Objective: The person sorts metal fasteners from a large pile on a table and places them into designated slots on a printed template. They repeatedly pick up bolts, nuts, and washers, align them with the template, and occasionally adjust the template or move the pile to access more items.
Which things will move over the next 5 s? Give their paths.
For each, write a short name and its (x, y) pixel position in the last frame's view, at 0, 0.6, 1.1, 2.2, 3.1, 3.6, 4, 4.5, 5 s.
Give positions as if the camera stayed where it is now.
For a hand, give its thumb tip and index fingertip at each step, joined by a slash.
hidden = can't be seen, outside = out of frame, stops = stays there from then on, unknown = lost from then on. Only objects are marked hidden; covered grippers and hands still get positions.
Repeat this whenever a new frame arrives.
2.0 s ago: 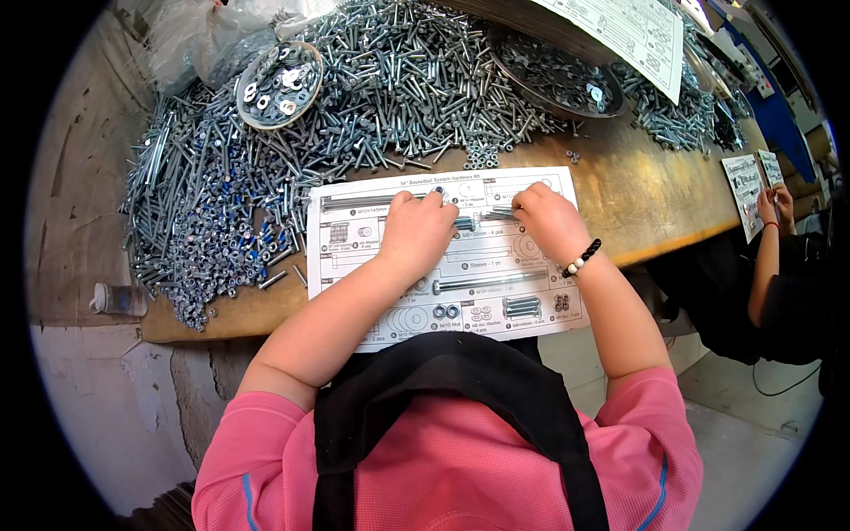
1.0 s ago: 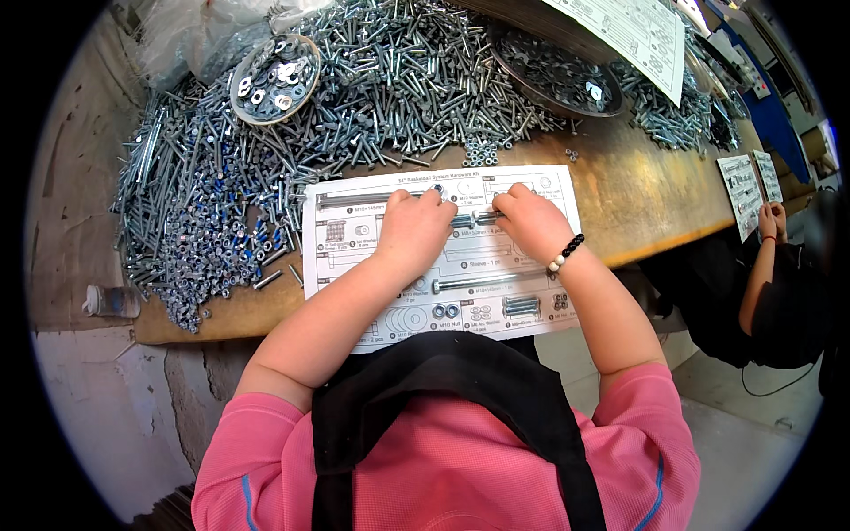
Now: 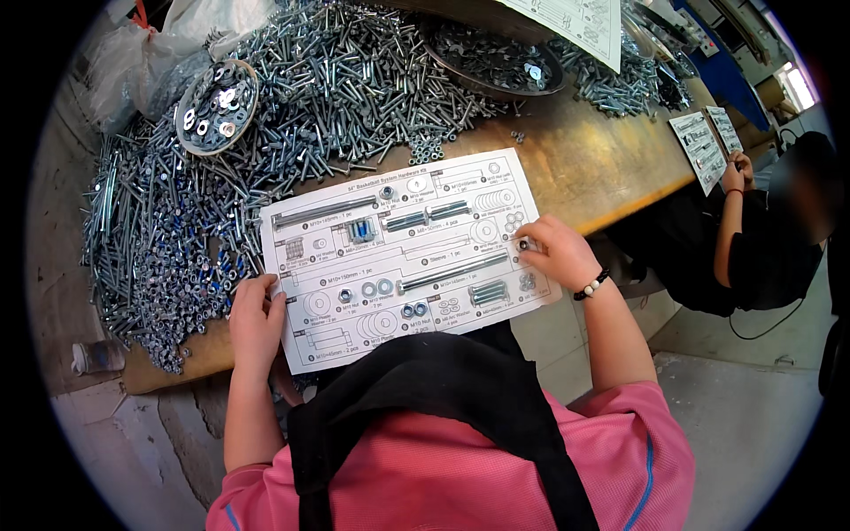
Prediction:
stack of steel washers: hidden hidden hidden (513, 56) (386, 253) (399, 243) (425, 264) (455, 280) (476, 277)
steel washers: hidden hidden hidden hidden hidden hidden hidden (458, 195) (483, 201)
left hand: (277, 298)/(271, 280) (285, 294)/(282, 272) (276, 296)/(271, 277) (297, 289)/(294, 270) (381, 269)/(382, 237) (383, 267)/(393, 232) (405, 279)/(418, 253) (453, 214)/(460, 184) (473, 204)/(481, 186)
right hand: (526, 254)/(522, 235) (510, 84)/(512, 56) (506, 87)/(491, 66) (532, 33)/(517, 34) (391, 231)/(368, 233) (388, 253)/(373, 220) (419, 287)/(391, 240) (453, 293)/(429, 261) (475, 292)/(455, 256)

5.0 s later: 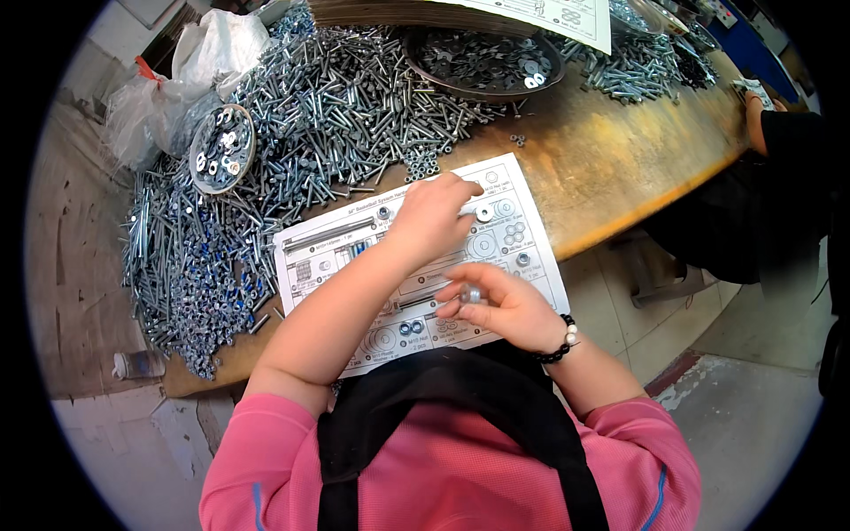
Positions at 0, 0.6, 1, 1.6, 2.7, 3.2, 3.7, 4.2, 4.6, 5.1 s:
printed template sheet with fasteners: (421, 275) (421, 275) (421, 275) (421, 275) (407, 272) (401, 276) (483, 263) (614, 226) (640, 205) (643, 195)
stack of steel washers: (471, 295) (433, 302) (468, 213) (506, 204) (679, 135) stops
left hand: (470, 217)/(477, 198) (439, 305)/(457, 284) (462, 234)/(469, 201) (491, 216)/(498, 200) (297, 326)/(286, 304) (284, 308)/(290, 294) (344, 300)/(359, 277) (526, 262)/(540, 242) (530, 240)/(536, 203) (440, 154)/(464, 145)
right hand: (461, 311)/(444, 275) (445, 315)/(431, 251) (457, 312)/(440, 264) (498, 267)/(484, 243) (576, 266)/(576, 252) (571, 276)/(568, 258) (637, 269)/(632, 253) (673, 265)/(663, 246) (683, 234)/(663, 213) (617, 258)/(601, 263)

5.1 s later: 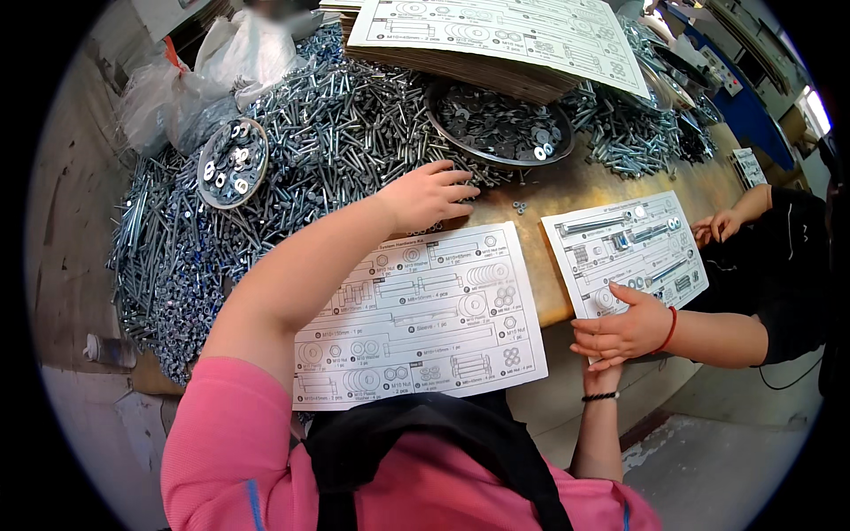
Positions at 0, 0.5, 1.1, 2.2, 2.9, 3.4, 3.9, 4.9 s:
printed template sheet with fasteners: (628, 268) (716, 202) stops
first batch of printed template sheets: (502, 29) (502, 29) (497, 29) (440, 69) stops
left hand: (444, 211)/(467, 205) (429, 184)/(437, 178) (423, 169)/(427, 162) (418, 135)/(424, 131) (427, 127)/(424, 116) (428, 128)/(424, 111) (425, 127)/(421, 113) (421, 137)/(427, 120)
right hand: (596, 325)/(580, 328) (511, 400)/(499, 385) (584, 89)/(555, 86) (455, 155)/(449, 147) (418, 195)/(429, 168) (446, 195)/(446, 184) (441, 207)/(449, 199) (430, 207)/(430, 192)

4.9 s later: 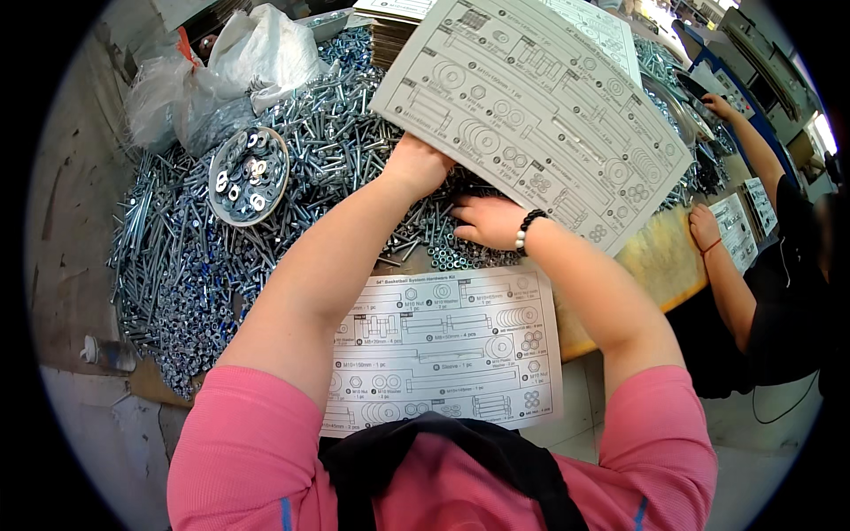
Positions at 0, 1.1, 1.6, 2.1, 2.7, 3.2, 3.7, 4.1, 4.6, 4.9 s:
first batch of printed template sheets: (534, 113) (520, 141) (437, 369) (435, 357) (435, 362) (440, 347) stops
second batch of printed template sheets: (604, 29) (604, 29) (604, 29) (604, 29) (604, 29) (604, 29) (510, 14) (519, 6) (511, 1) (476, 121)
left hand: (449, 159)/(456, 141) (326, 191)/(351, 167) (267, 409)/(262, 368) (318, 395)/(300, 360) (393, 383)/(393, 340) (414, 358)/(413, 314) (415, 359)/(416, 318) unknown
right hand: (455, 234)/(454, 216) (610, 291)/(590, 259) (573, 373)/(565, 341) (560, 335)/(571, 308) (560, 343)/(573, 312) (592, 223)/(610, 181) (610, 110)/(643, 71) (633, 91)/(664, 70) (646, 60)/(639, 61) (688, 226)/(678, 186)

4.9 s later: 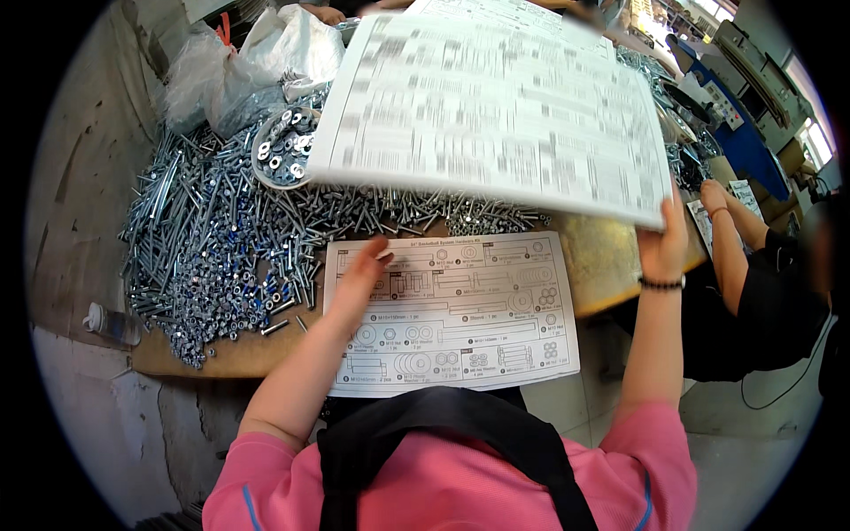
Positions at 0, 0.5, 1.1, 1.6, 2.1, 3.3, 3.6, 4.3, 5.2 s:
second batch of printed template sheets: (498, 113) (453, 332) (456, 316) stops
small hex nuts: hidden hidden hidden hidden hidden (544, 222) (541, 223) hidden (558, 362)
left hand: (378, 259)/(383, 242) (324, 291)/(316, 268) (354, 271)/(336, 242) (438, 304)/(443, 267) (441, 307)/(444, 269) (457, 276)/(463, 253) (522, 232)/(528, 219) (531, 219)/(533, 220) (524, 220)/(533, 215)
right hand: (666, 198)/(658, 170) (581, 362)/(583, 340) (563, 306)/(580, 281) (488, 241)/(487, 241) (466, 229)/(465, 230) (553, 228)/(549, 216) (551, 229)/(548, 221) (562, 367)/(562, 360) (568, 377)/(571, 362)

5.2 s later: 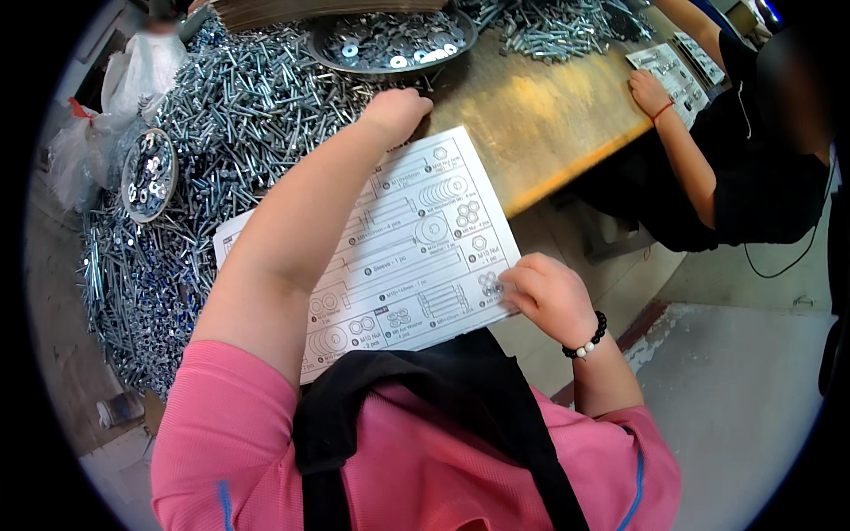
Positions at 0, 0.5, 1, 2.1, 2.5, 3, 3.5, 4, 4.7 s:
second batch of printed template sheets: (379, 262) (379, 262) (379, 262) (379, 262) (379, 262) (379, 262) (372, 259) (368, 256) (362, 258)
left hand: (410, 123)/(420, 114) (413, 122)/(419, 113) (378, 120)/(381, 110) (444, 253)/(447, 243) (479, 293)/(478, 274) (484, 291)/(484, 273) (260, 279)/(238, 248) (256, 318)/(237, 293) (317, 276)/(301, 236)
right hand: (510, 296)/(507, 278) (510, 290)/(508, 275) (473, 159)/(470, 153) (493, 242)/(491, 232) (507, 290)/(502, 266) (500, 289)/(501, 268) (514, 238)/(516, 205) (509, 209)/(498, 191) (376, 49)/(367, 33)

